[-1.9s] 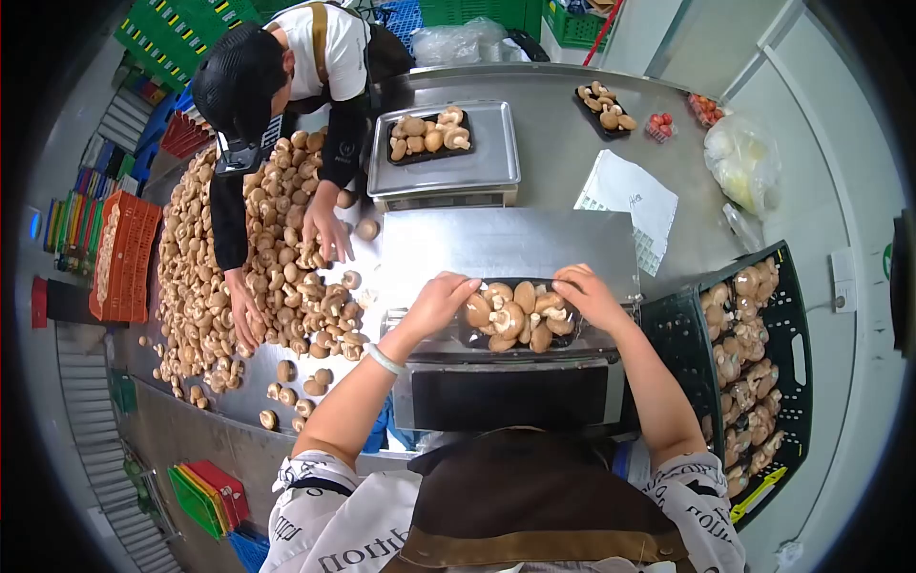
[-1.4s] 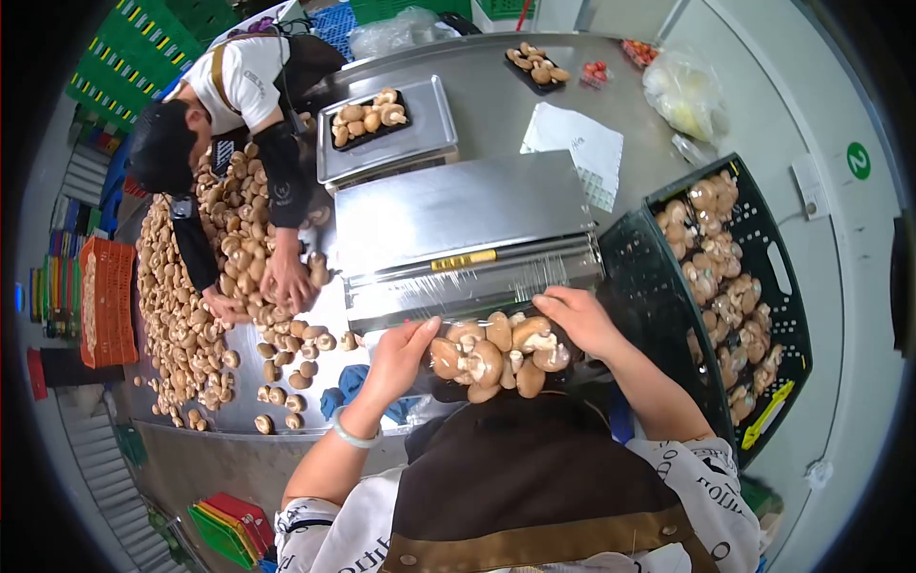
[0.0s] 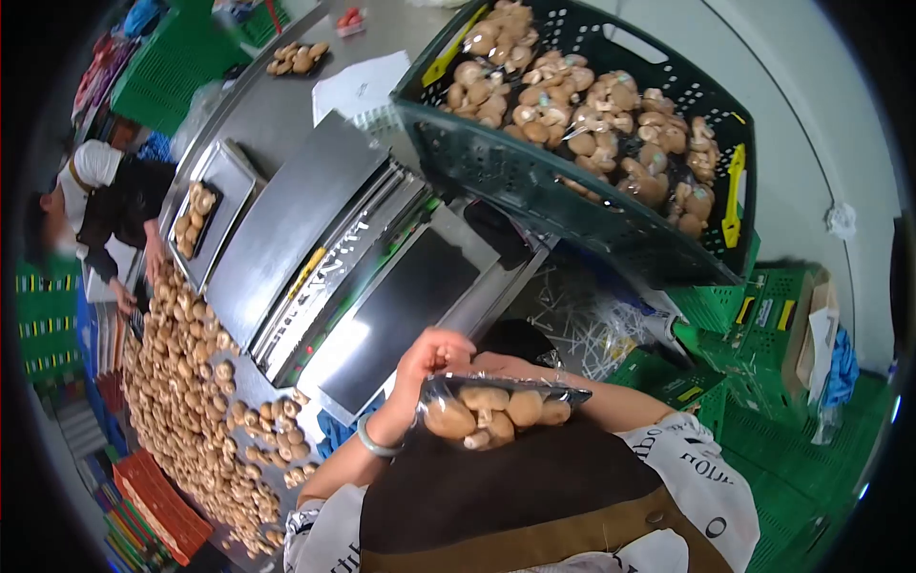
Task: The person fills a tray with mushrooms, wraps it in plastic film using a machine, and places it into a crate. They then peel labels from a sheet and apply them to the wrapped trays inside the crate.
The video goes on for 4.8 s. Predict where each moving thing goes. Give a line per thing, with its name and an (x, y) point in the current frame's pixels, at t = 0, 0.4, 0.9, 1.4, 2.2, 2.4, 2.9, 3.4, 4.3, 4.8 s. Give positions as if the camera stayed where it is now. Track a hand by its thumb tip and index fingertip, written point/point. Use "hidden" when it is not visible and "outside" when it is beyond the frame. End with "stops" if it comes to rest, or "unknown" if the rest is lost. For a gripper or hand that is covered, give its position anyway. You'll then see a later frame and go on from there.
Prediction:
black tray of mushrooms: (498, 408) (450, 383) (573, 64) (555, 62) stops
black tray of mushrooms: (195, 218) (195, 218) (195, 218) (195, 218) (196, 216) (198, 213) (285, 240) (265, 228) (263, 236) (263, 236)
clear plastic wrap film: (326, 275) (326, 275) (326, 275) (326, 275) (326, 275) (326, 275) (326, 275) (326, 275) (334, 285) (228, 206)
left hand: (463, 372)/(463, 349) (492, 367)/(501, 353) (458, 233)/(462, 231) (277, 240)/(287, 241) (170, 235)/(178, 241) (177, 238)/(180, 242) (257, 277)/(253, 274) (285, 260)/(247, 226) (281, 332)/(278, 347) (149, 274)/(158, 272)
right hand: (460, 394)/(456, 402) (490, 422)/(439, 335) (612, 41)/(619, 41) (576, 43)/(570, 31) (199, 193)/(207, 178) (204, 186)/(212, 168) (306, 208)/(309, 187) (274, 210)/(259, 188) (359, 230)/(373, 218) (264, 112)/(261, 124)

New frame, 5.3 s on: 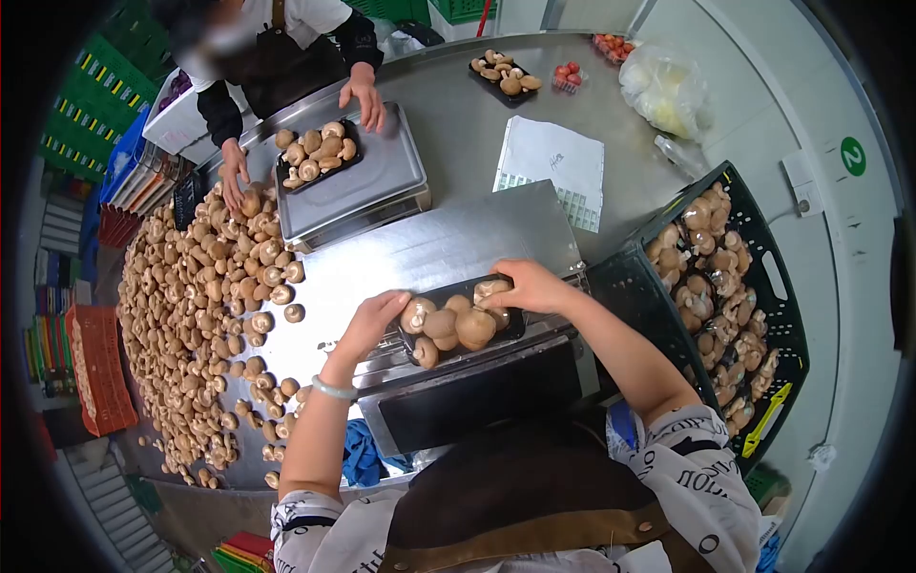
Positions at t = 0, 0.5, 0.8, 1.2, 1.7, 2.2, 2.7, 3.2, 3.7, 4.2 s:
black tray of mushrooms: (458, 322) (483, 427) (489, 412) (493, 410) (535, 409) (587, 534) (732, 396) (749, 302) stops
black tray of mushrooms: (316, 155) (316, 155) (316, 155) (316, 155) (316, 155) (316, 155) (316, 155) (316, 155) (396, 253) (425, 267)
clear plastic wrap film: (458, 308) (465, 369) (468, 336) stops
left hand: (404, 296)/(410, 303) (402, 389)/(420, 405) (438, 393)/(433, 404) (416, 408)/(407, 406) (492, 383)/(512, 364) (589, 515)/(597, 488) (619, 447)/(625, 435) (616, 408)/(616, 403) (393, 261)/(378, 238) (385, 259)/(388, 237)
right hand: (481, 303)/(492, 278) (520, 370)/(536, 356) (517, 378)/(534, 372) (555, 378)/(558, 371) (578, 395)/(580, 390) (556, 500)/(552, 483) (726, 400)/(748, 351) (761, 293)/(760, 306) (719, 306)/(729, 288) (450, 281)/(453, 242)

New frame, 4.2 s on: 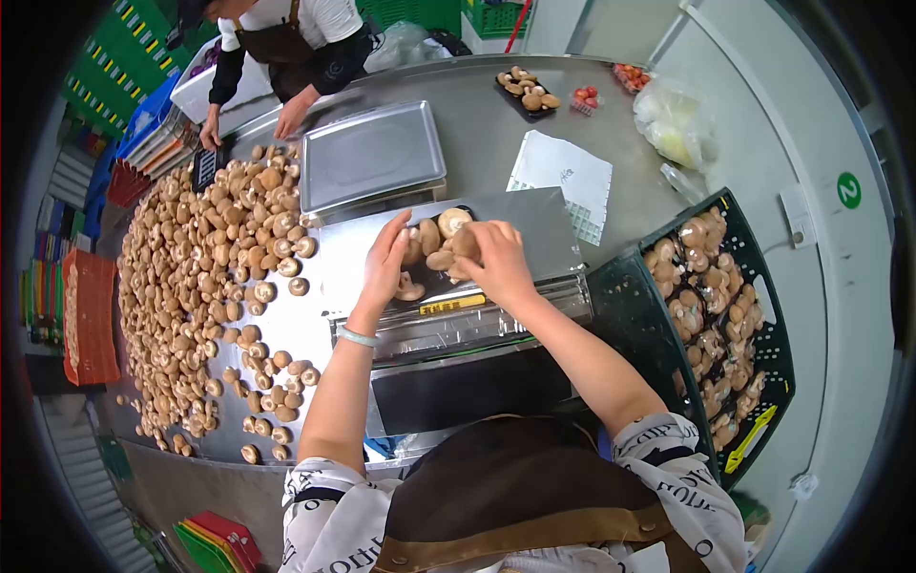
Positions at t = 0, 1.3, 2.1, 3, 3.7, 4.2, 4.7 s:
black tray of mushrooms: (434, 255) (449, 249) (452, 256) (449, 260) (449, 260) (455, 304) (480, 399)
clear plastic wrap film: (465, 328) (465, 328) (465, 328) (464, 327) (440, 233) (456, 295) (474, 347)
left hand: (404, 232)/(408, 214) (446, 277)/(424, 213) (452, 284)/(438, 222) (380, 343)/(369, 350) (378, 206)/(379, 214) (406, 280)/(406, 290) (417, 380)/(420, 397)
right hand: (461, 261)/(469, 225) (483, 278)/(473, 237) (461, 244)/(465, 210) (543, 313)/(559, 312) (498, 184)/(499, 187) (496, 264)/(499, 270) (545, 345)/(536, 355)

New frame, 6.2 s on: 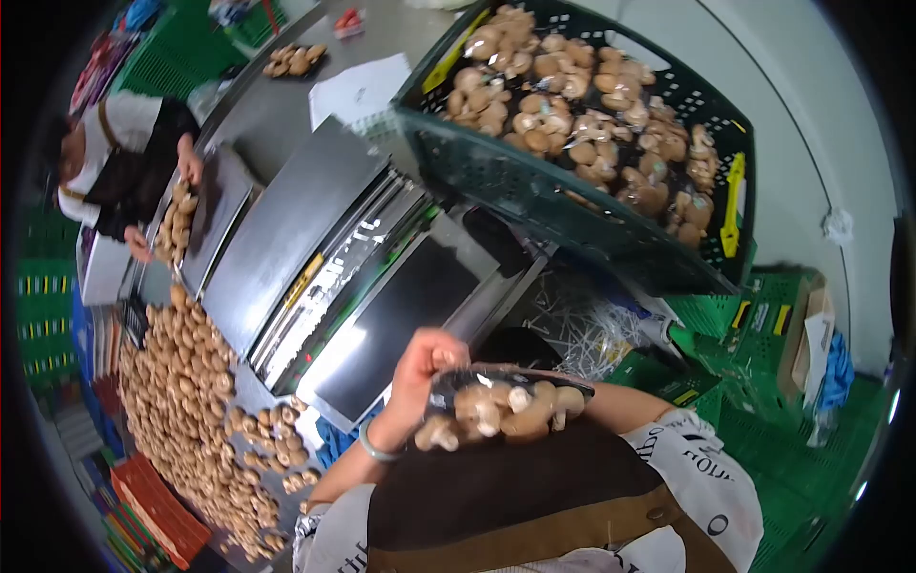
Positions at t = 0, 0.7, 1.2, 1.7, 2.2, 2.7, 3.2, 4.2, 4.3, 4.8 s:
black tray of mushrooms: (501, 408) (693, 130) (674, 119) (672, 129) (674, 120) stops
black tray of mushrooms: (176, 222) (176, 222) (176, 222) (176, 222) (176, 222) (243, 258) (239, 262) (266, 255) stops
clear plastic wrap film: (336, 275) (336, 275) (336, 275) (336, 275) (336, 275) (336, 275) (336, 275) (336, 275) (333, 290) (305, 291)
single brown mushroom: hidden hidden (280, 281) (280, 281) (280, 281) (269, 285) (221, 276) (257, 272) stops
left hand: (453, 375)/(457, 341) (504, 282)/(508, 273) (499, 270)/(502, 265) (469, 287)/(472, 281) (229, 266)/(228, 263) (229, 251)/(212, 242) (189, 281)/(203, 273) (210, 311)/(212, 300) (230, 352)/(235, 354) (219, 364)/(226, 375)
right hand: (455, 399)/(436, 431) (719, 112)/(723, 106) (690, 97)/(698, 111) (686, 107)/(700, 119) (652, 62)/(669, 48) (274, 308)/(272, 287) (227, 294)/(211, 273) (296, 208)/(298, 169) (347, 193)/(353, 172) (338, 207)/(356, 218)

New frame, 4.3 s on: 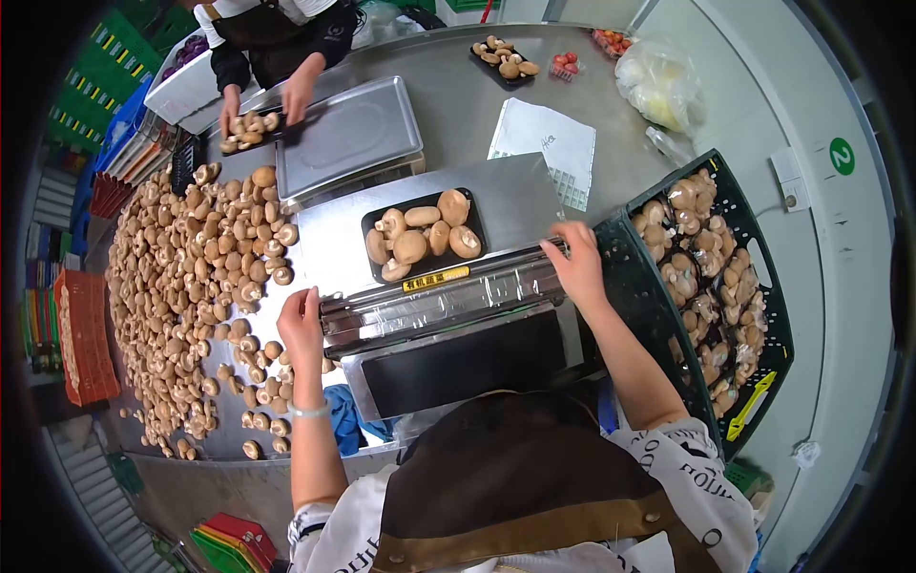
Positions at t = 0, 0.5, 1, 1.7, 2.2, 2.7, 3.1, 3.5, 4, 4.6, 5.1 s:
black tray of mushrooms: (422, 235) (422, 235) (423, 237) (468, 326) (479, 373) (496, 395) (507, 383) (577, 510) (702, 438) (787, 370) (770, 362)
clear plastic wrap film: (447, 299) (445, 295) (418, 229) (453, 321) (456, 296) stops
left hand: (315, 292)/(315, 295) (324, 311)/(325, 326) (368, 208)/(362, 217) (352, 298)/(359, 317) (418, 351)/(412, 356) (398, 370)/(394, 365) (476, 347)/(483, 324) (566, 475)/(581, 460) (687, 421)/(684, 409) (752, 361)/(770, 350) (749, 356)/(766, 341)
right hand: (541, 246)/(553, 230) (554, 266)/(557, 283) (449, 187)/(453, 183) (500, 263)/(499, 279) (511, 333)/(519, 342) (590, 378)/(593, 376) (538, 380)/(537, 378) (602, 487)/(585, 484) (702, 453)/(713, 417) (782, 373)/(798, 373) (759, 350)/(778, 347)

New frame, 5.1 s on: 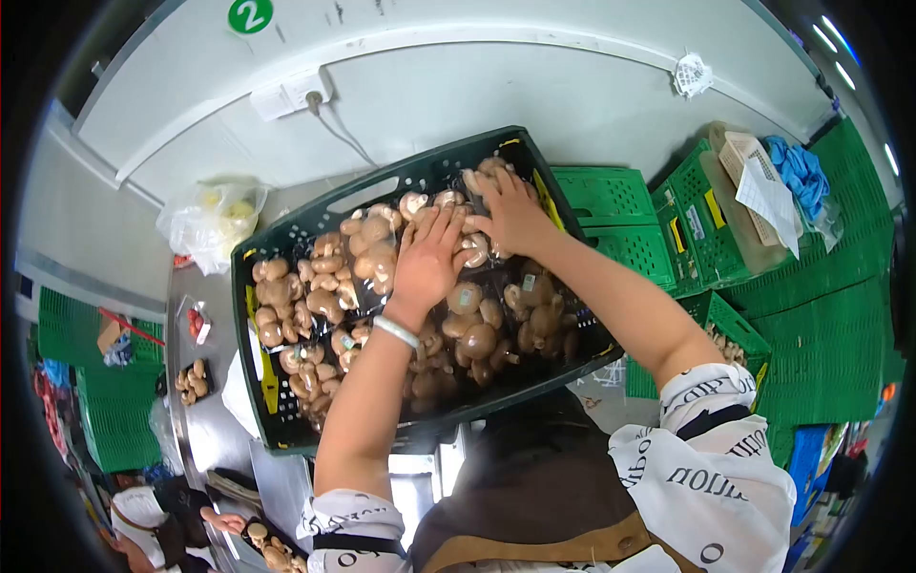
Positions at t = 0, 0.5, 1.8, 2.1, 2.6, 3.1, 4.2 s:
black tray of mushrooms: (498, 203) (470, 211) (494, 204) stops
black tray of mushrooms: (272, 549) (272, 549) (296, 561) (295, 563) (295, 563) (301, 566) (406, 564)
clear plastic wrap film: (354, 531) (354, 531) (354, 531) (358, 542) outside (302, 534) (355, 535)
left hand: (473, 252)/(460, 212) (347, 483)/(332, 465) outside/(271, 568) outside outside (289, 564)/(290, 559) (388, 572)/outside
right hand: (475, 220)/(483, 173) (432, 258)/(416, 210) (273, 534)/(264, 517) (333, 500)/(330, 490) (260, 544)/(270, 544) (283, 529)/(288, 516) (387, 517)/(393, 504)

